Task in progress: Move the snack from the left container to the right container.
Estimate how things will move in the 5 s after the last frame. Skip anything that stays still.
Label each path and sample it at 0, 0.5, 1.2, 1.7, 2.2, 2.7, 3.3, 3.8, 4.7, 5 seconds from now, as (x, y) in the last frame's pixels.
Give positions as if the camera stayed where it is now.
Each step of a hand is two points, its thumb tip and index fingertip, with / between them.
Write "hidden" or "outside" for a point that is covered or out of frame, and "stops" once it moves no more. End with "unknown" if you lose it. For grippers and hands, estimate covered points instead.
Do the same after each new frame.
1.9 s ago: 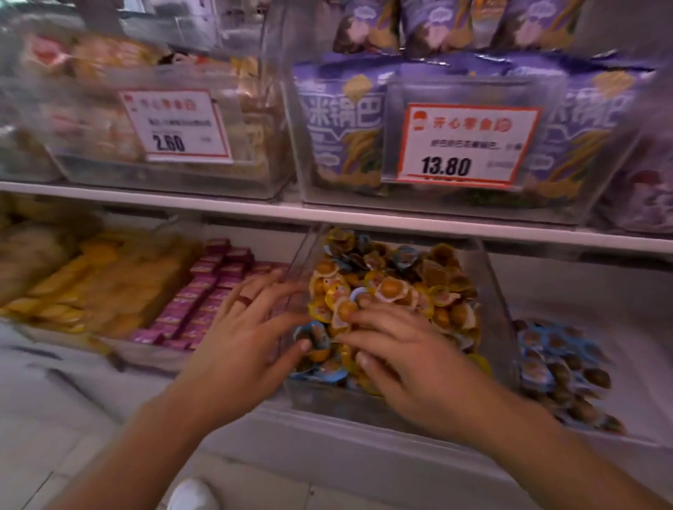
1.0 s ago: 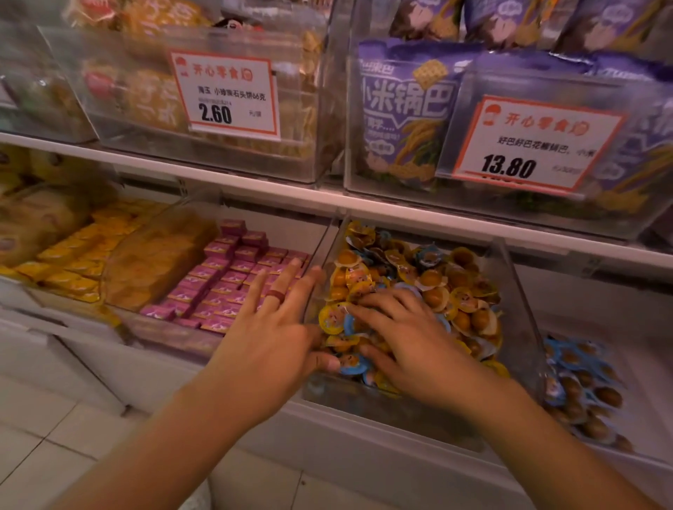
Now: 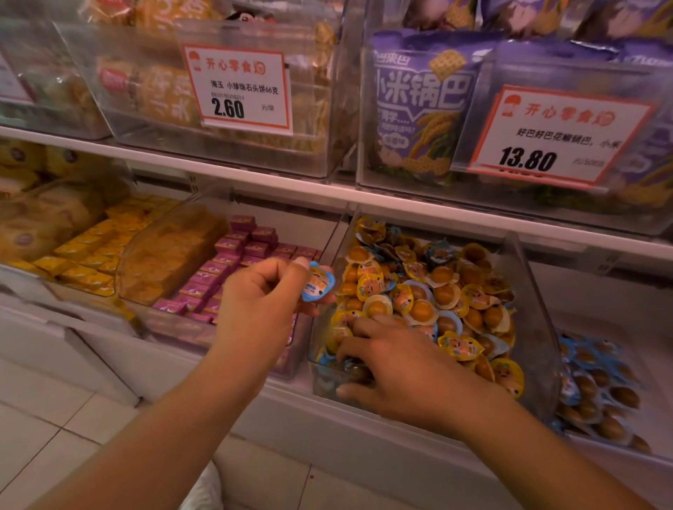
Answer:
blue snack cup: (316, 283) (411, 295) (615, 368) hidden hidden hidden hidden hidden hidden hidden
bunch of blue snack cups: (355, 368) (450, 311) (640, 368) hidden hidden hidden hidden hidden hidden hidden
bunch of blue snack cups: hidden hidden hidden hidden hidden hidden (486, 390) (472, 388) (452, 315) (464, 320)
left hand: (303, 260)/(313, 290) (401, 280)/(394, 312) (500, 373)/(502, 349) (459, 364)/(464, 334) (430, 335)/(452, 326) (515, 467)/(492, 368) (526, 446)/(511, 376) (505, 437)/(500, 392) (510, 346)/(483, 261) (515, 377)/(486, 245)
right hand: (334, 389)/(335, 355) (441, 276)/(411, 279) (599, 374)/(597, 359) (542, 335)/(520, 326) (451, 425)/(444, 363) (520, 359)/(493, 335) (514, 341)/(497, 335) (518, 331)/(499, 327) (476, 291)/(428, 289) (467, 287)/(424, 289)

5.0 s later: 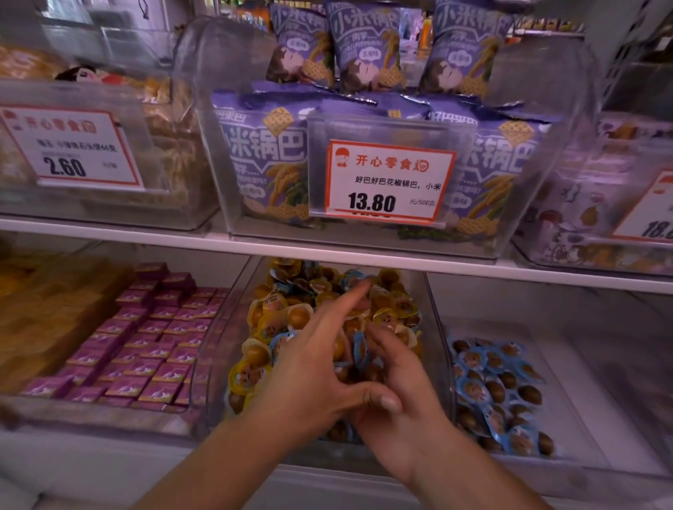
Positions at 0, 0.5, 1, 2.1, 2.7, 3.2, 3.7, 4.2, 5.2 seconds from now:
bunch of blue snack cups: (360, 355) (355, 361) (476, 331) hidden hidden hidden hidden hidden hidden
blue snack cup: hidden hidden hidden hidden hidden (321, 307) (294, 303) (295, 321) (289, 309)
bunch of blue snack cups: hidden hidden hidden hidden hidden hidden (347, 344) (333, 321) (328, 323)
left hand: (405, 409)/(369, 279) (389, 354)/(362, 275) (362, 361)/(368, 348) (310, 350)/(311, 323) (344, 349)/(345, 316) (314, 303)/(311, 294) (290, 302)/(286, 295) (297, 320)/(298, 297) (285, 308)/(288, 288)
right hand: (366, 319)/(324, 327) (353, 335)/(325, 330) (458, 310)/(451, 314) (330, 323)/(322, 302) (362, 326)/(343, 306) (337, 355)/(336, 337) (346, 319)/(352, 330) (321, 326)/(311, 297) (299, 330)/(306, 309)

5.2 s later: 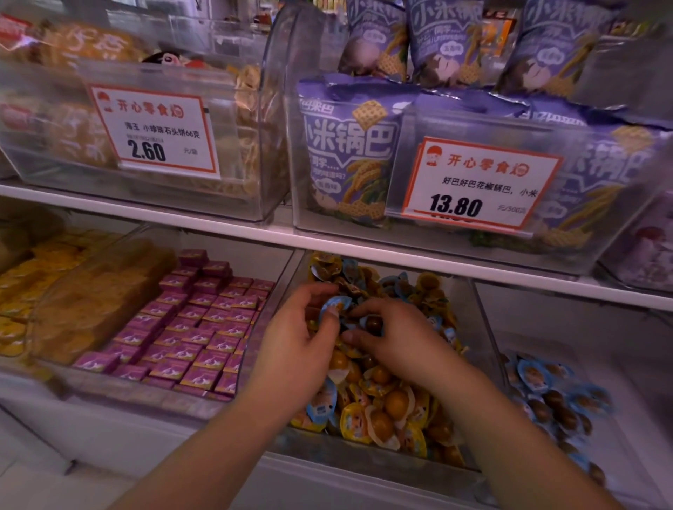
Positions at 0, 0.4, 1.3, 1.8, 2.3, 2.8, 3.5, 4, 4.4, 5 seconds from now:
bunch of blue snack cups: (370, 325) (363, 297) hidden hidden hidden hidden hidden hidden hidden hidden
blue snack cup: (322, 402) (322, 402) (322, 402) (322, 402) (322, 402) (338, 341) (324, 323) (357, 322) (517, 364) hidden
blue snack cup: hidden hidden hidden hidden hidden (398, 337) (379, 328) (382, 339) (454, 348) hidden
left hand: (332, 306)/(336, 286) (337, 301)/(338, 282) (444, 363)/(451, 354) (321, 354)/(327, 349) (335, 422)/(325, 382) (358, 343)/(320, 339) (336, 318)/(340, 310) (359, 316)/(374, 305) (423, 342)/(434, 316) (472, 392)/(472, 360)
right hand: (341, 329)/(347, 308) (374, 285)/(363, 292) (589, 379)/(605, 419) (506, 324)/(484, 320) (374, 373)/(373, 360) (404, 331)/(398, 328) (376, 339)/(370, 324) (362, 337)/(336, 325) (484, 315)/(469, 316) (538, 308)/(524, 301)

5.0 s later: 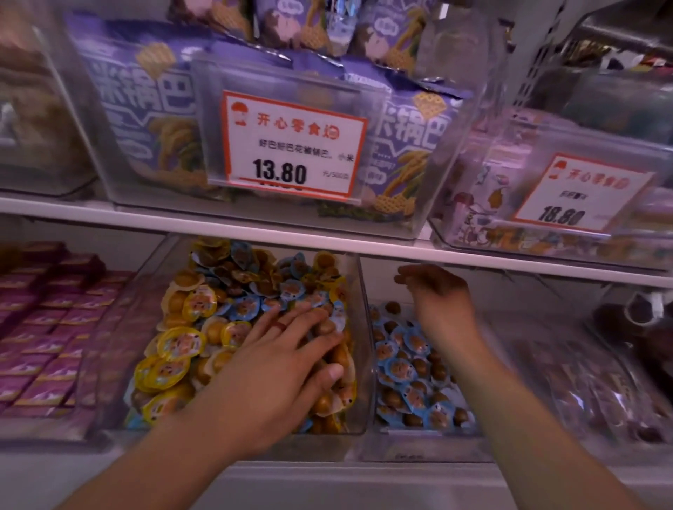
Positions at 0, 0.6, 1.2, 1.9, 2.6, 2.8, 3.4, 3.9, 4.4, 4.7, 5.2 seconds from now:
blue snack cup: (244, 308) (215, 311) (211, 301) (206, 295) (412, 302) hidden hidden hidden hidden hidden hidden
bunch of blue snack cups: hidden hidden (294, 268) (270, 280) (429, 302) hidden hidden hidden hidden hidden hidden
bunch of blue snack cups: hidden hidden hidden hidden hidden hidden hidden (220, 292) (255, 304) (266, 314) (292, 304)
left hand: (339, 362)/(349, 331) (203, 329)/(217, 310) (214, 297)/(208, 287) (212, 295)/(207, 282) (302, 336)/(316, 312) (306, 344)/(316, 321) (168, 330)/(181, 302) (137, 325)/(157, 281) (140, 322)/(164, 283) (238, 347)/(243, 291) (260, 326)/(265, 295)
right hand: (411, 277)/(398, 271) (292, 340)/(280, 300) (296, 268)/(300, 264) (256, 283)/(262, 265) (401, 286)/(400, 279) (459, 277)/(447, 291) (285, 297)/(279, 269) (203, 317)/(185, 256) (255, 317)/(239, 304) (266, 327)/(243, 299) (296, 295)/(278, 284)

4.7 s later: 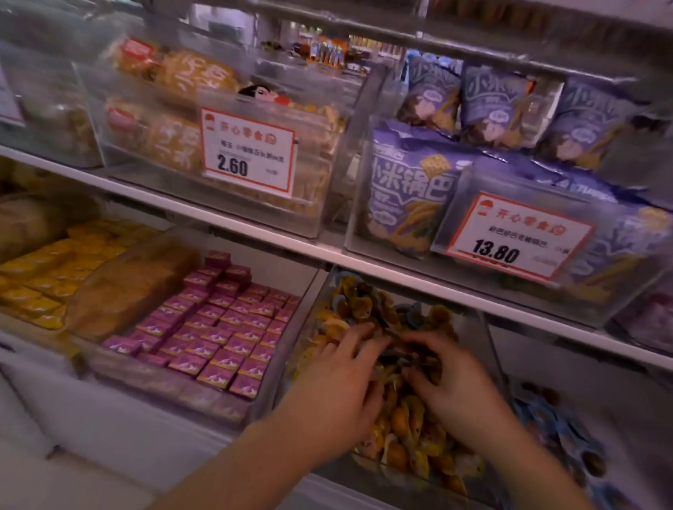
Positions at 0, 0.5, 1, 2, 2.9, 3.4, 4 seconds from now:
bunch of blue snack cups: (408, 358) (426, 353) (399, 366) (434, 339) hidden hidden hidden
blue snack cup: hidden (384, 357) (372, 359) (404, 354) hidden hidden hidden
left hand: (384, 382)/(392, 332) (398, 367)/(399, 338) (387, 371)/(395, 346) (433, 368)/(434, 315) (413, 432)/(437, 389) (354, 337)/(383, 341) (396, 353)/(395, 332)
right hand: (402, 370)/(394, 340) (429, 345)/(416, 332) (388, 373)/(390, 334) (429, 338)/(415, 331) (579, 400)/(561, 386) (392, 380)/(397, 365) (412, 334)/(402, 335)

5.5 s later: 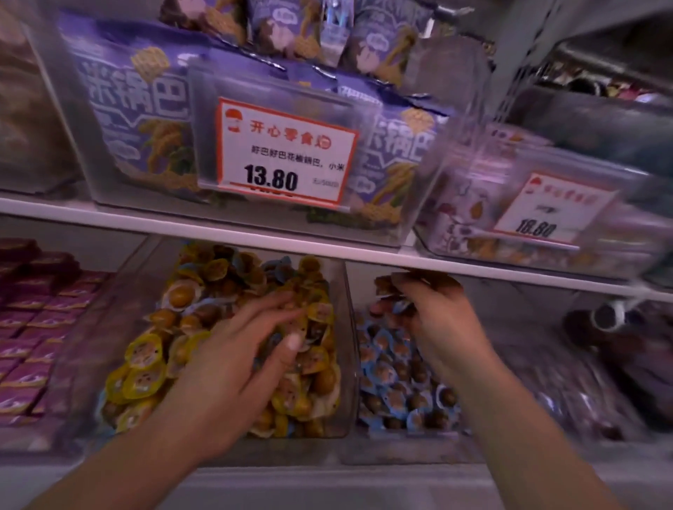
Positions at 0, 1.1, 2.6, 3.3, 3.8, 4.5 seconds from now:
blue snack cup: hidden hidden hidden (281, 306) (270, 315) (357, 303)
blue snack cup: hidden hidden hidden (252, 319) (212, 290) (375, 343)
left hand: (296, 334)/(307, 310) (141, 326)/(163, 293) (260, 335)/(262, 303) (266, 338)/(273, 300) (223, 296)/(211, 264) (301, 332)/(316, 327)
right hand: (392, 277)/(385, 273) (166, 330)/(167, 276) (279, 318)/(277, 316) (274, 308)/(268, 306) (279, 291)/(267, 290) (357, 298)/(344, 316)

